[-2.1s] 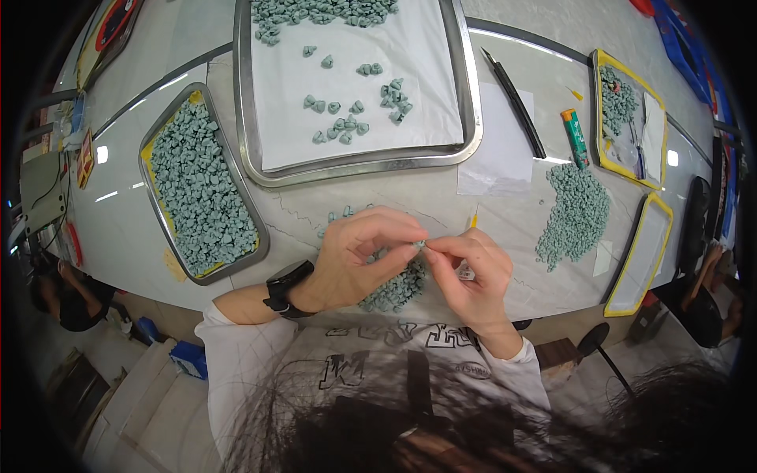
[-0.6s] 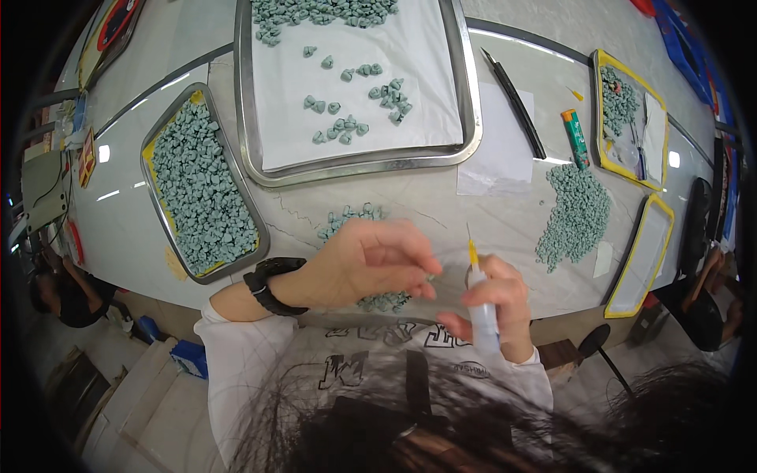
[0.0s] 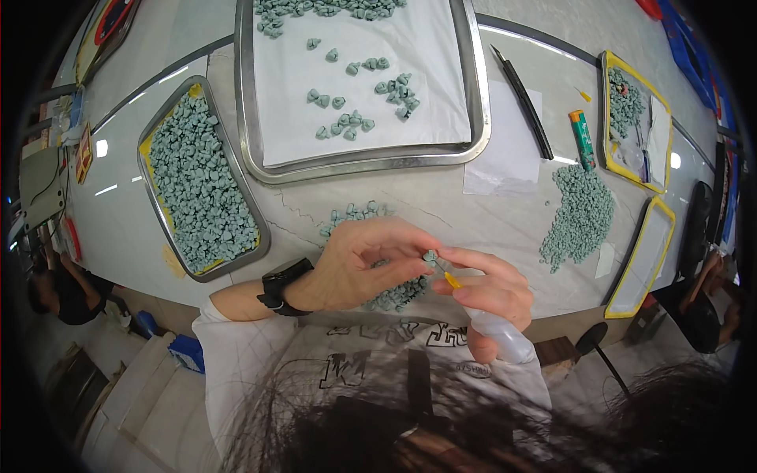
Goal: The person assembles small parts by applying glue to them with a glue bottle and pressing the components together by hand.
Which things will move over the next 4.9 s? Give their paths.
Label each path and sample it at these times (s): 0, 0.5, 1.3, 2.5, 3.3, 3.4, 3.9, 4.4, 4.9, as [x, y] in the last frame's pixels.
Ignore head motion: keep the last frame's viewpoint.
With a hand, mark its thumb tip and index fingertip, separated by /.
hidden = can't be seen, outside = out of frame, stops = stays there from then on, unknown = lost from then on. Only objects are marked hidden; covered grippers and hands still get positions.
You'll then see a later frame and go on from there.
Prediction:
white glue bottle with yellow nozzle: [492, 325] [493, 326] [493, 322] [487, 259] stops
small gray-green plastic part: [431, 255] [431, 255] [430, 254] [437, 281] [436, 296] [436, 295] [429, 267] [428, 267] [424, 257]
left hand: [410, 269]/[429, 244] [410, 269]/[429, 245] [408, 269]/[430, 242] [426, 292]/[444, 267] [422, 303]/[449, 257] [421, 303]/[448, 258] [417, 286]/[433, 258] [411, 278]/[424, 256] [408, 270]/[419, 249]
right hand: [483, 360]/[457, 292] [472, 344]/[458, 290] [472, 332]/[459, 286] [548, 214]/[554, 207] [455, 269]/[458, 256] [453, 272]/[457, 260] [446, 281]/[458, 276] [437, 269]/[439, 266] [431, 263]/[440, 259]

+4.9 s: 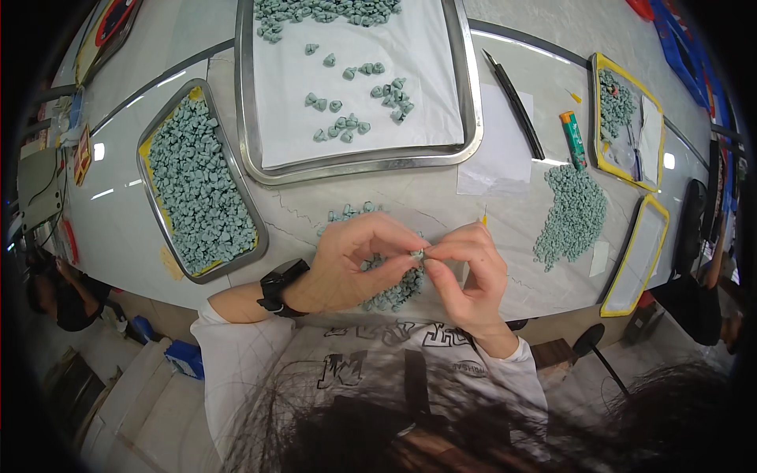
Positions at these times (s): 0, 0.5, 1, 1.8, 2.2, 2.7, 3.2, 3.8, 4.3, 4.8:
white glue bottle with yellow nozzle: [479, 251] [479, 251] [479, 251] [474, 259] [497, 283] [513, 318] [468, 252] [502, 309] [494, 309] [495, 306]
small gray-green plastic part: hidden hidden hidden [337, 219] [349, 221] [455, 257] [425, 219] [439, 242] stops
left hand: [404, 268]/[414, 246] [403, 256]/[414, 242] [362, 183]/[343, 119] [339, 228]/[344, 213] [351, 229]/[359, 217] [441, 268]/[459, 248] [416, 233]/[432, 210] [426, 249]/[441, 230] [431, 257]/[449, 237] [433, 257]/[451, 237]
right hand: [427, 261]/[435, 256] [427, 254]/[431, 250] [458, 276]/[479, 240] [480, 288]/[469, 246] [472, 280]/[486, 257] [458, 321]/[500, 301] [449, 242]/[471, 229] [484, 345]/[486, 275] [477, 337]/[462, 275] [473, 319]/[463, 271]

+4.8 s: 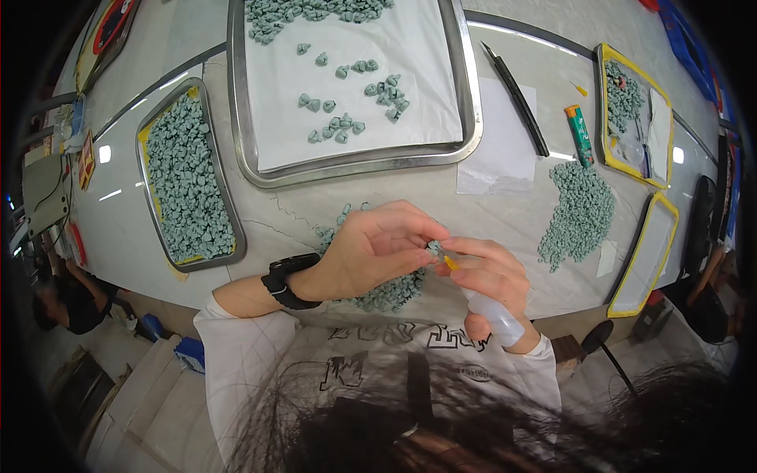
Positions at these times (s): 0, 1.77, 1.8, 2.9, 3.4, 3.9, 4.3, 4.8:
white glue bottle with yellow nozzle: [491, 311] [460, 234] stops
small gray-green plastic part: [433, 246] [437, 268] [437, 269] [438, 280] [431, 301] [437, 294] [435, 289] [431, 258]
left hand: [424, 257]/[443, 236] [426, 271]/[446, 240] [425, 274]/[447, 241] [426, 291]/[454, 253] [423, 313]/[448, 293] [423, 306]/[452, 275] [421, 304]/[450, 268] [412, 270]/[436, 247]
right hand: [466, 325]/[456, 273] [556, 218]/[560, 212] [556, 217]/[560, 211] [511, 247]/[517, 238] [461, 279]/[465, 269] [457, 273]/[466, 265] [459, 269]/[471, 263] [442, 267]/[443, 261]

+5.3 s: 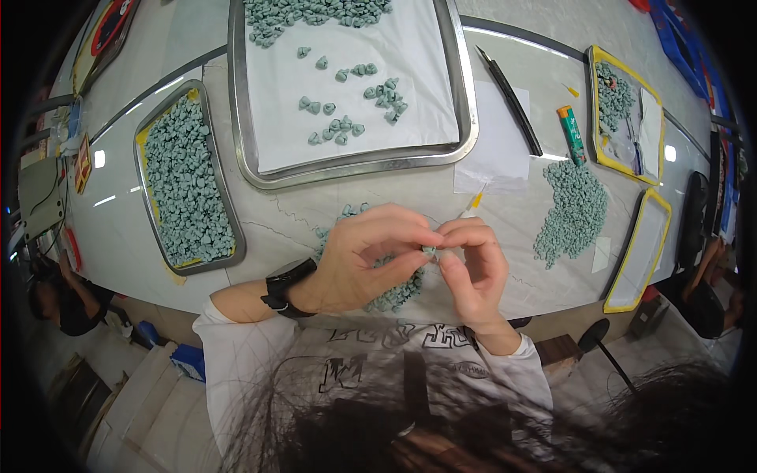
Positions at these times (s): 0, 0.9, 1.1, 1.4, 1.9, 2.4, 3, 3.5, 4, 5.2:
white glue bottle with yellow nozzle: [461, 228] [461, 228] [459, 245] [487, 264] [499, 295] [464, 287] [474, 297] [461, 296] [500, 314] [504, 305]
small gray-green plastic part: [429, 251] [313, 111] [288, 84] [256, 50] stops
left hand: [414, 260]/[433, 242] [391, 194]/[406, 153] [419, 260]/[439, 248] [416, 252]/[433, 244] [422, 258]/[436, 252] [427, 257]/[440, 243] [431, 271]/[449, 247] [429, 265]/[444, 240] [428, 261]/[440, 235] [428, 258]/[438, 235]
right hand: [435, 258]/[444, 245] [468, 268]/[484, 216] [469, 273]/[457, 226] [464, 268]/[476, 241] [454, 274]/[496, 272] [426, 265]/[457, 272] [434, 276]/[453, 278] [430, 282]/[449, 277] [483, 349]/[470, 281] [487, 317]/[469, 270]

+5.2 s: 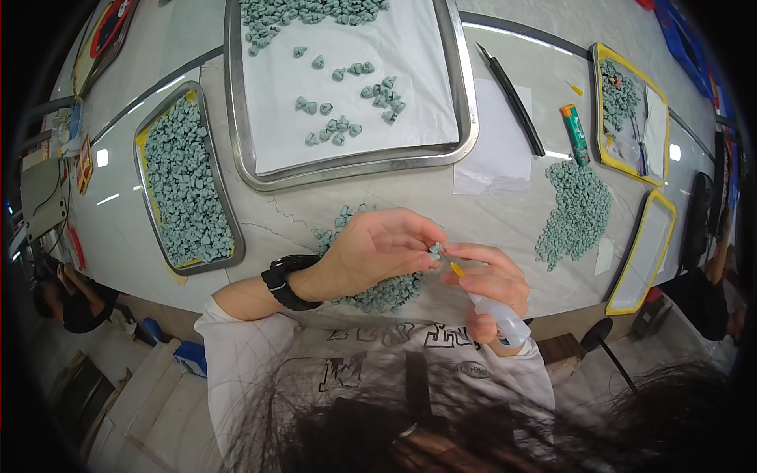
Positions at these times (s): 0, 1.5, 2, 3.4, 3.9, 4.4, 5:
white glue bottle with yellow nozzle: [497, 315] [481, 246] [481, 246] [481, 246] [481, 246] [487, 246] [558, 249]
small gray-green plastic part: [435, 250] hidden [441, 291] [430, 257] [431, 245] [376, 164] [302, 66]
left hand: [424, 263]/[435, 239] outside [433, 318]/[460, 284] [415, 268]/[432, 238] [414, 254]/[428, 227] [412, 254]/[428, 244] [426, 271]/[436, 257]
right hand: [480, 325]/[463, 276] [554, 242]/[558, 237] [522, 270]/[529, 261] [444, 267]/[446, 260] [439, 260]/[445, 249] [479, 252]/[498, 228] [552, 264]/[551, 230]

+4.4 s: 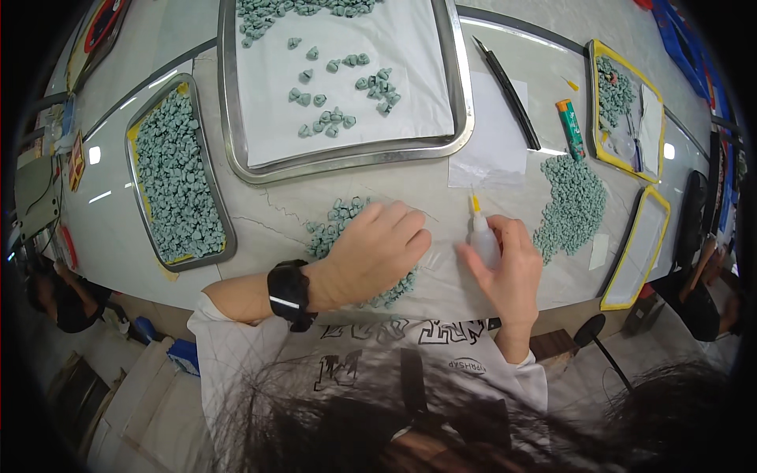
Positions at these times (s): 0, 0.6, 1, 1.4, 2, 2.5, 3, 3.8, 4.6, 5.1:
white glue bottle with yellow nozzle: [483, 240] [556, 240] [504, 302] [493, 307] [492, 300] [492, 298] [485, 271] [478, 235] stops
small gray-green plastic part: [371, 154] [298, 56] stops
small gray-green plastic part: hidden [430, 250] [430, 231] [429, 234] [429, 240] [428, 239] [423, 224] [434, 267] [429, 272] [427, 253]
left hand: [407, 247]/[424, 237] [422, 264]/[432, 249] [418, 238]/[429, 227] [419, 237]/[438, 224] [415, 251]/[438, 226] [414, 252]/[437, 224] [411, 239]/[430, 213] [421, 279]/[447, 248] [421, 284]/[445, 250] [414, 262]/[435, 240]
right hand: [474, 246]/[494, 221] [551, 254]/[548, 222] [479, 324]/[494, 272] [480, 348]/[469, 275] [482, 327]/[458, 267] [485, 320]/[457, 266] [467, 258]/[470, 231] [528, 233]/[532, 229] [449, 261]/[452, 255] [438, 264]/[440, 257]

